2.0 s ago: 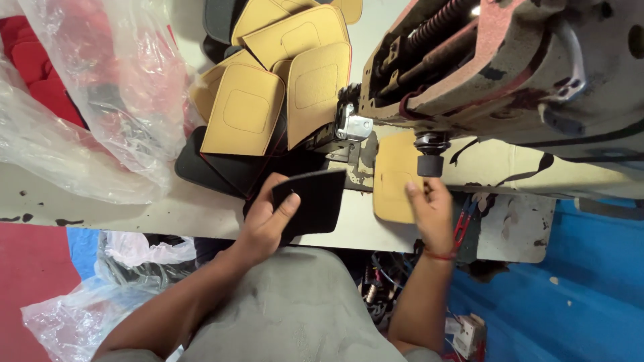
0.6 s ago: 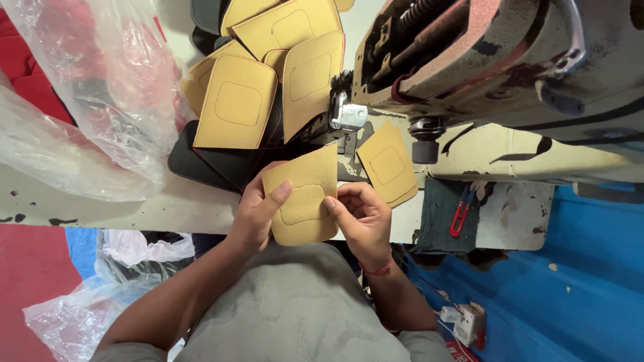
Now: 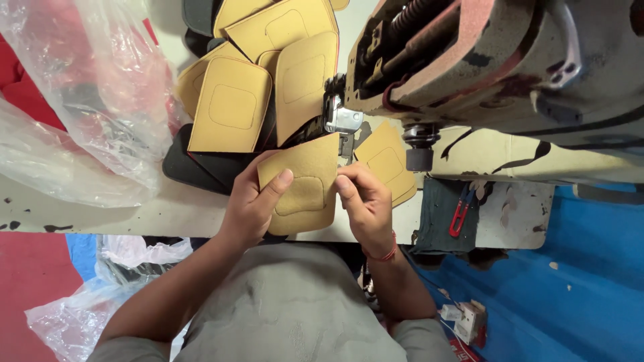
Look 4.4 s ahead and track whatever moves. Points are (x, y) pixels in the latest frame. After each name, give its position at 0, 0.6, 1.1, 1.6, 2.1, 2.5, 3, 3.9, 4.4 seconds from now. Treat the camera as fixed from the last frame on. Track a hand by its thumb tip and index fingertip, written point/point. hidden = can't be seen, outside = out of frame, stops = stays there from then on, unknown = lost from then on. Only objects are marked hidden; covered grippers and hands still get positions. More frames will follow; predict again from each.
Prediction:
yellow leather panel: (300, 189) (297, 169) (295, 163) (297, 154) (294, 156) (294, 150) (295, 118) (288, 67) (271, 95)
left hand: (287, 175)/(293, 160) (284, 148)/(291, 131) (282, 139)/(293, 127) (274, 134)/(287, 113) (278, 182)/(286, 173) (279, 176)/(284, 140) (287, 145)/(286, 101) (290, 99)/(276, 66) (282, 124)/(289, 118)
right hand: (341, 181)/(335, 175) (420, 180)/(420, 175) (543, 181)/(586, 174) (333, 196)/(316, 192) (324, 206)/(309, 201) (325, 199)/(311, 194) (329, 171)/(314, 173) (328, 188)/(318, 187) (325, 194)/(316, 194)

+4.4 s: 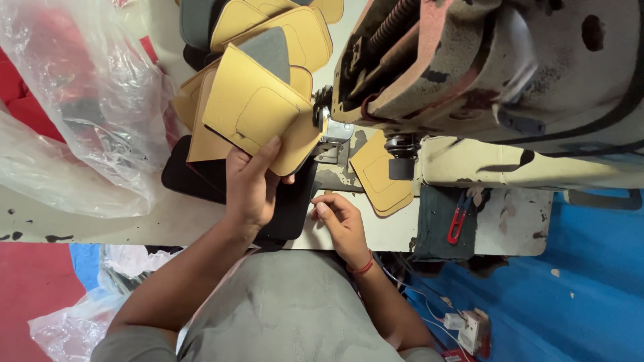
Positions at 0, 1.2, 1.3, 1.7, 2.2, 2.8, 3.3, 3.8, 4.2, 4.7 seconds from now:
yellow leather panel: (262, 113) (266, 130) (265, 124) (266, 106) (262, 113) (269, 143) (283, 145) (284, 156) (283, 139) (282, 110)
left hand: (273, 140)/(280, 134) (286, 153)/(280, 143) (286, 147)/(280, 136) (290, 127)/(276, 107) (265, 136)/(281, 134) (276, 166)/(316, 183) (265, 148)/(249, 119) (271, 176)/(244, 139) (284, 170)/(259, 128) (288, 141)/(259, 93)
right hand: (320, 206)/(312, 205) (318, 202)/(314, 196) (319, 201)/(314, 196) (316, 202)/(313, 197) (311, 204)/(311, 201) (308, 211)/(310, 198) (317, 209)/(314, 199) (318, 204)/(302, 199) (321, 188)/(306, 188) (326, 163)/(310, 163)

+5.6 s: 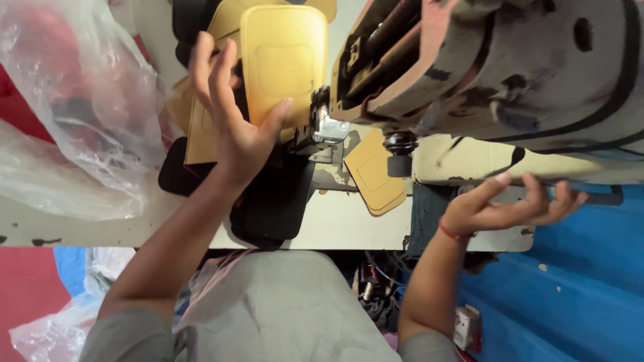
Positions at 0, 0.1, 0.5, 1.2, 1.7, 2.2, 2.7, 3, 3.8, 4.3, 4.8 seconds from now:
yellow leather panel: (284, 66) (268, 117) stops
yellow leather panel: (375, 173) (375, 173) (373, 168) (371, 185) (365, 187) (296, 225) (290, 217) (289, 217) (282, 205) (279, 192) (278, 186)
black fabric panel: (276, 198) (276, 198) (281, 202) (295, 238) (297, 226) (302, 187) hidden hidden hidden hidden hidden
left hand: (280, 96)/(223, 42) (271, 114)/(216, 86) (280, 215)/(272, 176) (288, 237)/(286, 225) (288, 209)/(290, 206) (283, 197)/(300, 186) (249, 190)/(280, 183) (248, 197)/(276, 185) (266, 185)/(275, 168) (262, 170)/(269, 150) (259, 166)/(266, 147)
right hand: (512, 178)/(523, 174) (480, 183)/(491, 179) (369, 185)/(396, 161) (371, 179)/(387, 165) (378, 180)/(371, 166) (321, 228)/(321, 217) (317, 213)/(320, 206) (315, 214)/(319, 205) (322, 191)/(320, 202) (318, 175)/(313, 185) (533, 188)/(570, 181)

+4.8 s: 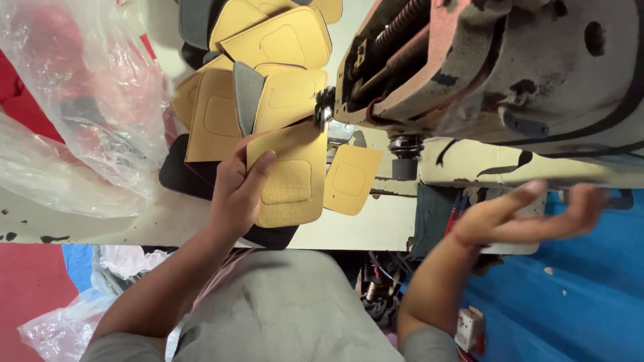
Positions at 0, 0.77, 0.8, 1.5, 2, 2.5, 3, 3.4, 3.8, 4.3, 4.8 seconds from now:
yellow leather panel: (288, 178) (301, 175) (301, 174) (286, 168) (286, 151) (288, 116) (286, 90) (272, 86) (264, 97) (267, 101) (266, 138)
left hand: (270, 158)/(277, 140) (279, 150)/(291, 134) (279, 151)/(291, 134) (275, 192)/(282, 167) (277, 181)/(289, 160) (280, 145)/(286, 127) (284, 121)/(290, 104) (283, 120)/(287, 118) (264, 129)/(261, 104) (269, 126)/(275, 122) (279, 163)/(280, 161)
right hand: (541, 188)/(579, 181) (339, 216)/(326, 206) (334, 216)/(319, 211) (317, 215)/(301, 215) (319, 199)/(306, 210) (323, 168)/(307, 174) (323, 199)/(312, 199) (322, 196)/(313, 195) (321, 200)/(313, 199) (315, 203)/(311, 201) (312, 204)/(308, 201)

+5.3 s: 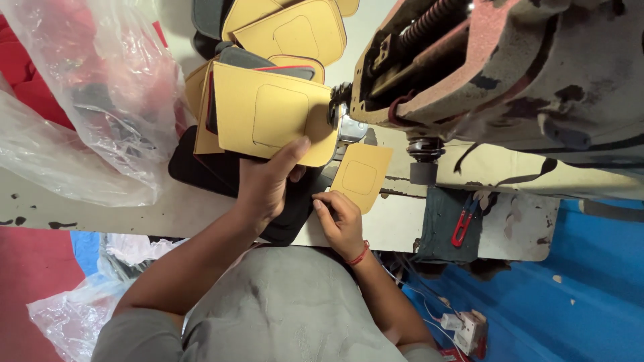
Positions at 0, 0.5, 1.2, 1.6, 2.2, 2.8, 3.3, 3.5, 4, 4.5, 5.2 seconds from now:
yellow leather panel: (276, 116) (275, 104) (272, 96) (267, 109) (278, 140) (297, 147) (294, 154) (295, 157) (298, 124) (298, 89) (302, 64)
left hand: (304, 144)/(294, 131) (308, 127)/(298, 107) (282, 119)/(294, 119) (290, 128)/(301, 134) (300, 155)/(327, 180) (281, 151)/(274, 115) (282, 157)/(262, 130) (285, 174)/(267, 146) (298, 148)/(273, 116) (298, 114)/(274, 81) (297, 86)/(282, 59)
right hand: (316, 203)/(315, 198) (316, 203)/(314, 199) (313, 201)/(312, 198) (314, 201)/(313, 197) (312, 212)/(313, 201) (322, 206)/(313, 189) (321, 198)/(312, 202) (334, 198)/(323, 199) (338, 168)/(323, 169) (532, 213)/(554, 207) (550, 185)/(566, 184)

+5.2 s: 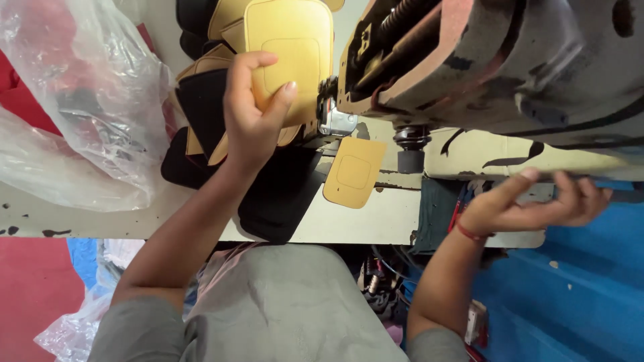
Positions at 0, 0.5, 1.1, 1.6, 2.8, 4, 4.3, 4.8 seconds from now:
yellow leather panel: (289, 62) (290, 90) stops
yellow leather panel: (354, 172) (351, 171) (367, 170) (364, 171) (293, 200) (283, 184) stops
left hand: (285, 85)/(268, 59) (282, 199)/(274, 187) (290, 199)/(272, 150) (278, 188)/(276, 158) (266, 189)/(283, 169) (264, 168)/(280, 149) stops
right hand: (538, 174)/(553, 172) (348, 187)/(383, 173) (385, 180)/(389, 173) (382, 182)/(385, 175) (321, 219)/(334, 197) (329, 180)/(321, 184) (460, 201)/(476, 195) (527, 195)/(567, 191)

